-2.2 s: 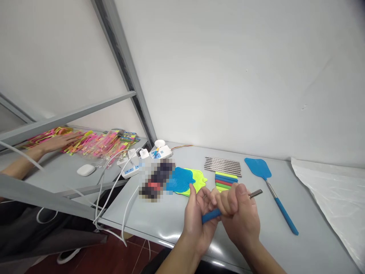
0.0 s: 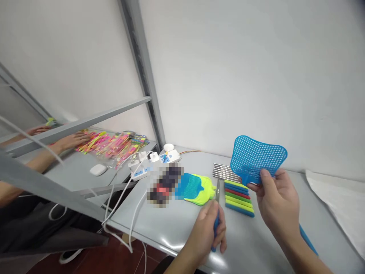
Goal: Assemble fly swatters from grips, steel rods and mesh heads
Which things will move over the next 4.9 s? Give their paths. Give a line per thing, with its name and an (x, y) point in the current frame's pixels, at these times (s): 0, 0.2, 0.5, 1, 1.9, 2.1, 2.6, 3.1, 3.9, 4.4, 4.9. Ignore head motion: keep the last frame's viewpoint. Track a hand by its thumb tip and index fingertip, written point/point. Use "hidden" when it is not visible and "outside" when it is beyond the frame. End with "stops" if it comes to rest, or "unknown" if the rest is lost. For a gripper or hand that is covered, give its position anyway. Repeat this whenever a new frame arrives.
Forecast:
blue grip: (216, 227) (245, 234) (251, 236) (247, 233) (234, 231) (233, 231) hidden hidden (259, 222) (280, 230) (277, 249)
telescopic steel rod: (218, 192) (250, 202) (256, 206) (254, 207) (246, 203) (244, 203) (240, 202) (239, 201) (242, 202) (249, 202) (220, 199)
blue mesh swatter head: (257, 159) (272, 166) (279, 169) (275, 170) (265, 170) (262, 170) (264, 172) (259, 168) (213, 172) (202, 162) (157, 143)
left hand: (215, 201)/(222, 218) (248, 213)/(253, 230) (253, 215)/(260, 234) (250, 214)/(258, 236) (242, 210)/(247, 230) (239, 209)/(244, 230) (238, 209)/(235, 227) (240, 210)/(241, 224) (232, 187)/(238, 188) (226, 173)/(234, 182) (196, 171)/(204, 182)
right hand: (259, 173)/(260, 171) (281, 177)/(276, 175) (292, 183)/(287, 180) (284, 183)/(281, 182) (274, 181)/(272, 181) (269, 181)/(268, 180) (267, 186)/(264, 180) (267, 187)/(256, 178) (250, 216)/(244, 213) (271, 227)/(279, 242) (270, 248)/(271, 261)

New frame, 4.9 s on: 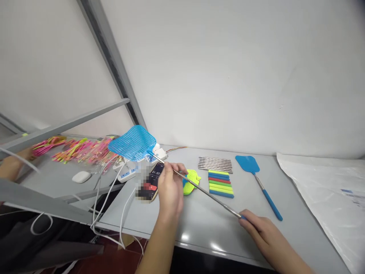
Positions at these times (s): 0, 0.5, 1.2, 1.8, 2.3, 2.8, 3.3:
blue grip: (246, 220) (258, 221) hidden hidden (267, 198) (268, 201) (269, 207)
telescopic steel rod: (197, 186) (188, 171) (182, 158) (170, 154) (162, 146) (165, 150) (185, 168)
blue mesh swatter head: (134, 143) (125, 125) (111, 113) (101, 109) (109, 98) (115, 115) (120, 128)
left hand: (172, 164)/(180, 174) (173, 155)/(181, 163) (188, 156)/(196, 162) (191, 158)/(201, 162) (208, 162)/(218, 169) (196, 160)/(207, 164) (208, 168)/(220, 165)
right hand: (240, 220)/(242, 231) (251, 217)/(253, 229) (254, 198)/(259, 207) (260, 194)/(264, 203) (261, 197)/(264, 202) (265, 199)/(266, 203) (262, 205)/(266, 212)

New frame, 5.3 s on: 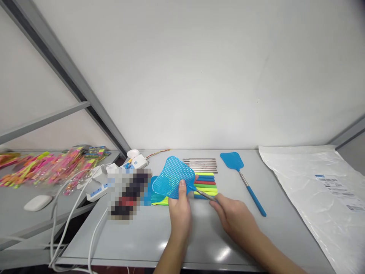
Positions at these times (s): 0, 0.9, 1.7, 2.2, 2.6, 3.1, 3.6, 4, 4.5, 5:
blue grip: hidden (266, 192) (268, 191) (263, 195) (259, 199) (253, 205) stops
telescopic steel rod: (205, 195) (255, 176) (256, 176) hidden hidden hidden hidden hidden hidden hidden
blue mesh swatter head: (175, 178) (244, 159) (248, 158) (248, 162) stops
blue grip: (202, 197) (202, 197) (202, 197) (202, 197) (202, 197) (207, 199) (209, 202) (210, 206) (213, 211) (214, 206)
telescopic steel rod: hidden hidden hidden hidden (200, 158) (199, 149) (198, 136) (235, 183) (238, 195) (228, 194)
left hand: (183, 182)/(185, 175) (255, 209)/(258, 202) (259, 206)/(257, 194) (221, 201)/(221, 197) (195, 206)/(198, 200) (192, 203)/(196, 202) (196, 207)/(199, 208) (210, 209)/(212, 207) (216, 212)/(212, 213) (220, 204)/(218, 215)
right hand: (214, 202)/(214, 207) (260, 183)/(261, 187) (260, 185)/(259, 184) (223, 168)/(223, 170) (185, 159)/(185, 157) unknown

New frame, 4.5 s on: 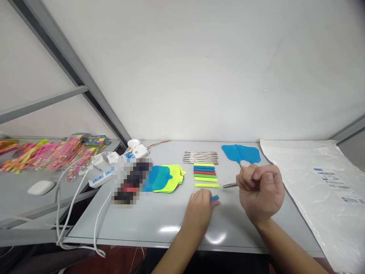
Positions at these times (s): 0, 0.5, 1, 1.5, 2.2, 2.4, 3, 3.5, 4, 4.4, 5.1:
blue grip: (212, 199) (214, 194) (214, 198) (207, 201) (196, 204) (193, 205) (170, 218) (190, 209) hidden hidden hidden
telescopic steel rod: (240, 183) (229, 182) (227, 183) (225, 183) (212, 187) (193, 185) (159, 191) (186, 178) (207, 180) (212, 185) (213, 187)
blue mesh swatter head: (158, 178) (158, 178) (158, 178) (158, 178) (158, 178) (158, 178) (161, 179) (182, 140) (221, 151) (227, 155) (224, 158)
left hand: (215, 200)/(211, 201) (220, 193)/(217, 202) (221, 195)/(225, 199) (218, 198)/(226, 201) (216, 197)/(220, 200) (194, 199)/(199, 208) (165, 198)/(171, 202) (184, 189)/(193, 202) (207, 189)/(215, 198) (211, 193)/(218, 201) (212, 195)/(218, 203)
right hand: (266, 170)/(258, 180) (264, 152)/(255, 169) (227, 173)/(225, 190) (217, 183)/(216, 197) (209, 191)/(203, 197) (187, 171)/(178, 170) (153, 170)/(159, 167) (189, 132)/(190, 135) (238, 148)/(235, 147) (246, 152)/(243, 149) (239, 157)/(238, 150)

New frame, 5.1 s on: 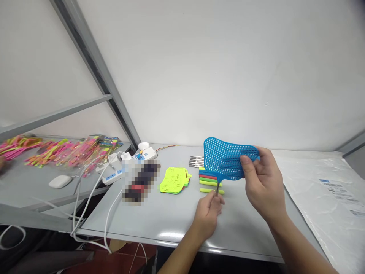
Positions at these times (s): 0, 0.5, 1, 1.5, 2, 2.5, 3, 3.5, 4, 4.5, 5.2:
blue grip: hidden (211, 218) (207, 223) (211, 217) (217, 205) hidden hidden hidden hidden hidden hidden
telescopic steel rod: (218, 189) (217, 188) (213, 187) (210, 185) (213, 182) (197, 188) (189, 179) (185, 173) (177, 170) (181, 167) (181, 164)
blue mesh swatter head: (229, 159) (225, 151) (220, 152) (209, 149) (206, 148) (175, 169) (153, 151) (140, 144) (116, 137) (123, 129) (120, 120)
left hand: (217, 195)/(223, 205) (214, 193)/(221, 212) (207, 189)/(213, 211) (209, 183)/(217, 200) (201, 185)/(206, 192) (195, 184)/(203, 184) (185, 173)/(194, 176) (186, 173)/(198, 176) (174, 169)/(187, 171) (184, 169)/(193, 170) (198, 171)/(208, 177)
right hand: (243, 158)/(242, 153) (226, 153)/(228, 150) (219, 159)/(219, 159) (218, 161)/(212, 161) (210, 176)/(210, 186) (198, 189)/(197, 199) (205, 192)/(211, 205) (207, 190)/(209, 202) (215, 192)/(217, 204) (220, 193)/(220, 202) (231, 196)/(228, 203)

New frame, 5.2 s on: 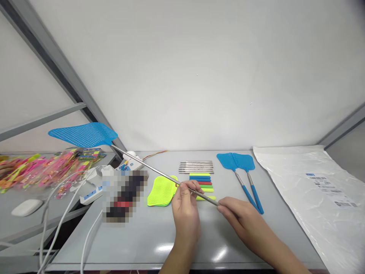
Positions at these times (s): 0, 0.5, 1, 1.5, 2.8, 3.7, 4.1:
blue grip: hidden (263, 221) (278, 230) (289, 226) hidden (245, 213) (243, 214)
telescopic steel rod: (165, 176) (160, 176) (165, 172) (180, 175) (157, 158) (170, 166) (181, 176)
blue mesh swatter head: (86, 135) (73, 137) (81, 126) (107, 136) (60, 104) (95, 116) (107, 134)
left hand: (184, 183)/(195, 188) (196, 189)/(206, 196) (184, 177)/(193, 185) (177, 175)/(187, 173) (185, 167)/(195, 174) (175, 166)/(187, 162) (175, 167)/(183, 174)
right hand: (221, 206)/(219, 214) (221, 205)/(218, 211) (235, 212)/(234, 218) (245, 208)/(242, 209) (243, 204)/(243, 206) (237, 211)/(242, 222) (237, 211)/(242, 222)

